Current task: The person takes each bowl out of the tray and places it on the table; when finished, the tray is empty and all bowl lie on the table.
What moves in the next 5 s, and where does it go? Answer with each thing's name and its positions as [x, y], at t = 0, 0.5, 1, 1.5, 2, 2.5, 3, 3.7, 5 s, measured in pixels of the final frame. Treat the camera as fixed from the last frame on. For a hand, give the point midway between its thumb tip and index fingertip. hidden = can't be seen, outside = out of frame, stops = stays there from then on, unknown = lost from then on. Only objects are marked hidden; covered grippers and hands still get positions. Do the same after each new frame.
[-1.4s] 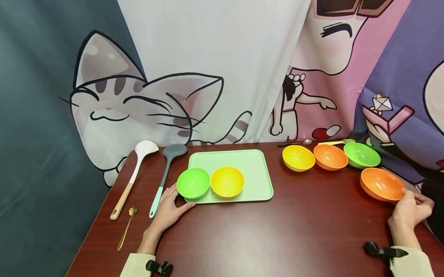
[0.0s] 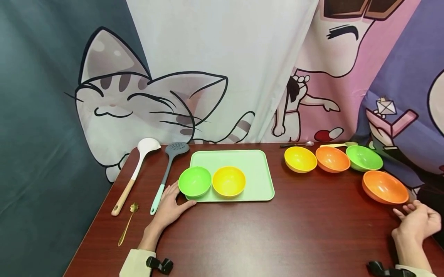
right hand: [419, 203] [411, 190] [374, 182] [349, 183] [331, 185] [308, 185] [286, 182] [253, 179] [245, 180]

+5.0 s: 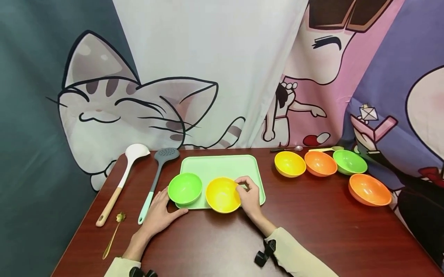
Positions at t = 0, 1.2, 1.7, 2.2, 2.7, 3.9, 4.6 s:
yellow bowl: [223, 195] [265, 197] [291, 193] [318, 193] [329, 191] [338, 191] [336, 190]
right hand: [236, 185] [280, 189] [310, 190] [339, 195] [349, 197] [357, 202] [361, 199]

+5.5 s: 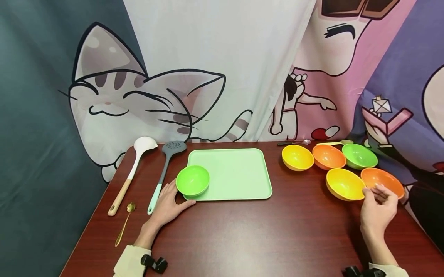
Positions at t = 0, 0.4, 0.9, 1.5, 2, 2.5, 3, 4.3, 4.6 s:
green bowl: [193, 181] [193, 181] [193, 181] [193, 181] [193, 181] [193, 181] [193, 181] [195, 192] [210, 196]
right hand: [374, 187] [345, 176] [303, 176] [271, 176] [248, 175] [229, 174] [211, 174] [209, 180] [223, 184]

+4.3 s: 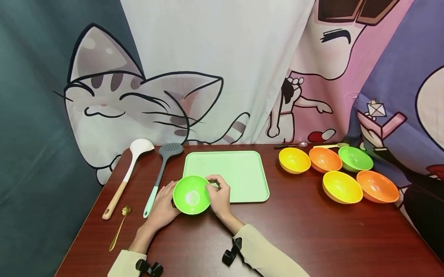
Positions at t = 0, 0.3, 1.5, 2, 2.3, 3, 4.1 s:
green bowl: [192, 195] [207, 199] [282, 198] [294, 198] [297, 195] [303, 190] [304, 188]
right hand: [206, 182] [220, 187] [299, 191] [313, 194] [317, 196] [321, 196] [324, 192]

